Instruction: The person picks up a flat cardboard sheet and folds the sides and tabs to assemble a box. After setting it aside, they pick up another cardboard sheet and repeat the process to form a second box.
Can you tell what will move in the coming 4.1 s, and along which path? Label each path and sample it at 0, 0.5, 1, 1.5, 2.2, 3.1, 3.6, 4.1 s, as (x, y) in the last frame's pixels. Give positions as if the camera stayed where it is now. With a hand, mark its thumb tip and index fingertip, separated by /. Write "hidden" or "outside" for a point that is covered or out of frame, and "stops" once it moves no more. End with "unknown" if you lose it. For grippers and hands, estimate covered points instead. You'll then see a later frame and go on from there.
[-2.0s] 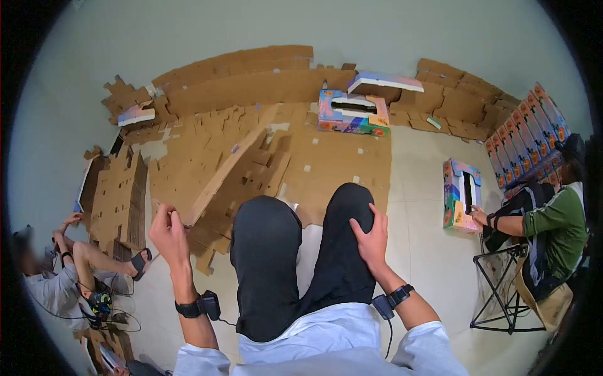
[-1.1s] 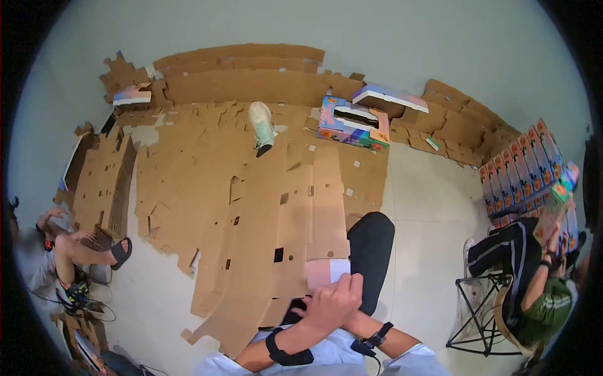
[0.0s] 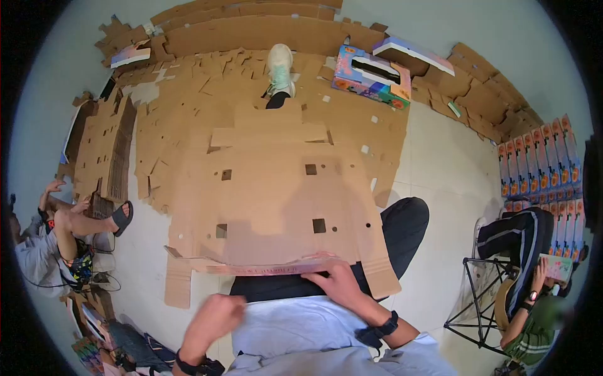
colorful printed cardboard box blank: (271, 197) (281, 202) (281, 204) (283, 212) (276, 220) (268, 218) (269, 221) (277, 211)
left hand: (238, 314)/(238, 313) (242, 296)/(247, 283) (237, 295)/(242, 286) (236, 299)/(236, 289) (251, 300)/(257, 273) (224, 294)/(217, 288) (235, 308)/(238, 286) (244, 260)/(216, 237)
right hand: (303, 278)/(301, 266) (398, 262)/(392, 238) (394, 263)/(397, 234) (372, 273)/(371, 264) (301, 290)/(295, 270) (301, 289)/(321, 241) (311, 272)/(325, 234) (314, 250)/(330, 222)

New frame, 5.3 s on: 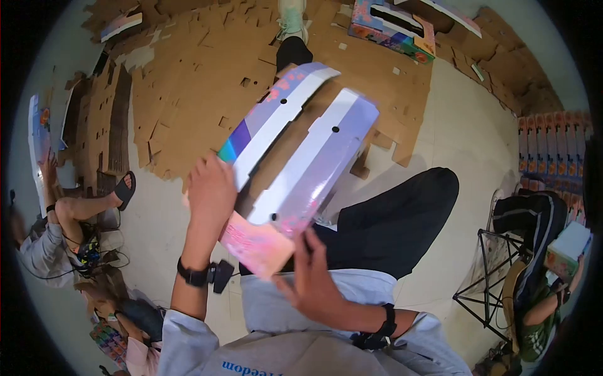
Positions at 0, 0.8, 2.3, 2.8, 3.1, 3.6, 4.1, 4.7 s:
colorful printed cardboard box blank: (285, 160) (333, 214) (345, 217) (344, 214) (345, 214) (347, 210) (351, 211) (347, 216)
left hand: (233, 166)/(216, 157) (269, 167)/(275, 146) (298, 200)/(309, 148) (304, 199)/(316, 150) (297, 197)/(312, 146) (294, 193)/(309, 146) (300, 197)/(319, 149) (311, 195)/(327, 150)
right hand: (275, 277)/(300, 233) (331, 246)/(347, 240) (405, 207)/(423, 182) (419, 206)/(426, 195) (411, 235)/(418, 221) (427, 281)/(442, 257) (424, 166)/(438, 146) (436, 186)/(461, 180)

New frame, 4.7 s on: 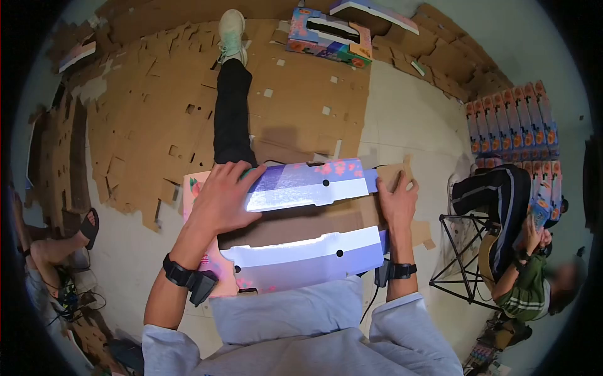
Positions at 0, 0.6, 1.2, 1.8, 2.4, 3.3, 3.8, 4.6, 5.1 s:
colorful printed cardboard box blank: (294, 226) (294, 224) (285, 226) (278, 226) stops
right hand: (380, 183)/(405, 173) (392, 167)/(407, 147) (345, 182)/(345, 151) (315, 184)/(322, 155) (313, 179)/(322, 154) (315, 176)/(318, 154) (317, 174)/(318, 153) (306, 176)/(319, 164) (328, 186)/(324, 161)

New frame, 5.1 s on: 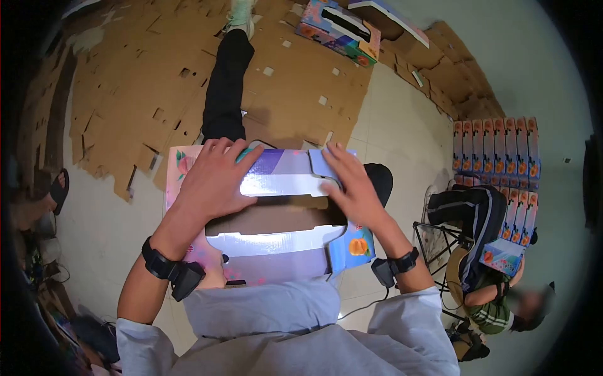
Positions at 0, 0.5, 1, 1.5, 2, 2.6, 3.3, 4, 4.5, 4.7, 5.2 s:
colorful printed cardboard box blank: (270, 214) (275, 209) (288, 208) (313, 219) (367, 148) (451, 136) stops
colorful printed cardboard box blank: hidden hidden hidden hidden (135, 105) (135, 105) (143, 94) (83, 46) (415, 253) (386, 232) (305, 188)
left hand: (248, 194)/(259, 149) (246, 189)/(257, 143) (246, 187)/(260, 141) (245, 188)/(254, 142) (160, 158)/(160, 148) (162, 208)/(150, 198) (153, 172)/(157, 173) (145, 192)/(166, 183) (306, 312)/(306, 301) (305, 314)/(304, 303) (298, 296)/(288, 292)
right hand: (328, 178)/(326, 151) (337, 261)/(327, 237) (330, 271)/(322, 252) (284, 265)/(266, 239) (339, 197)/(323, 166) (368, 174)/(372, 170) (368, 171)/(370, 170) (337, 181)/(338, 178) (269, 184)/(237, 188) (325, 181)/(287, 177) (333, 211)/(324, 197)

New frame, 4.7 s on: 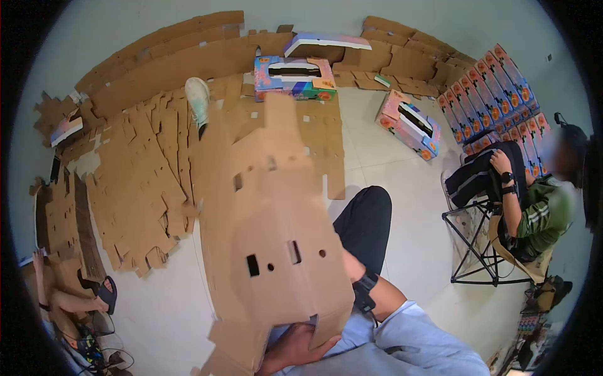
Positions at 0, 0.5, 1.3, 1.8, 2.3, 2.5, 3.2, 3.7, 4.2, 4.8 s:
colorful printed cardboard box blank: (269, 235) (235, 226) (229, 201) (228, 215) (226, 200) (222, 215) (260, 221) (253, 235) (197, 227) (222, 229)
left hand: (337, 337)/(336, 329) (329, 324)/(322, 323) (214, 314)/(191, 295) (223, 318)/(213, 299) (242, 325)/(239, 316) (242, 324)/(243, 314) (249, 326)/(252, 312) (185, 312)/(172, 298) (184, 321)/(171, 311) (243, 333)/(233, 307)
right hand: (311, 217)/(279, 226) (324, 239)/(316, 231) (369, 262)/(350, 255) (342, 272)/(355, 261) (311, 303)/(303, 293) (305, 302)/(292, 286) (304, 249)/(303, 239) (303, 261)/(309, 240) (311, 269)/(317, 241) (306, 263)/(308, 240)

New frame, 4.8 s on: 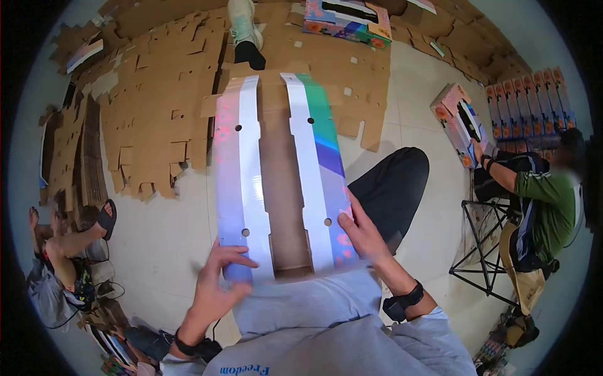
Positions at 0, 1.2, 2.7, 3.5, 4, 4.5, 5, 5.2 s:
colorful printed cardboard box blank: (281, 179) (284, 181) (271, 191) (285, 224) (283, 219) stops
left hand: (249, 286)/(244, 255) (242, 231)/(224, 205) (193, 221)/(207, 175) (305, 203)/(305, 157) (297, 191)/(299, 148) (295, 190)/(304, 148) (297, 190)/(307, 146) (298, 194)/(309, 149)
right hand: (334, 217)/(339, 191) (342, 203)/(345, 185) (341, 177)/(365, 165) (380, 194)/(381, 188) (387, 226)/(382, 213) (369, 223)/(385, 194) (375, 161)/(383, 150) (368, 181)/(387, 169)

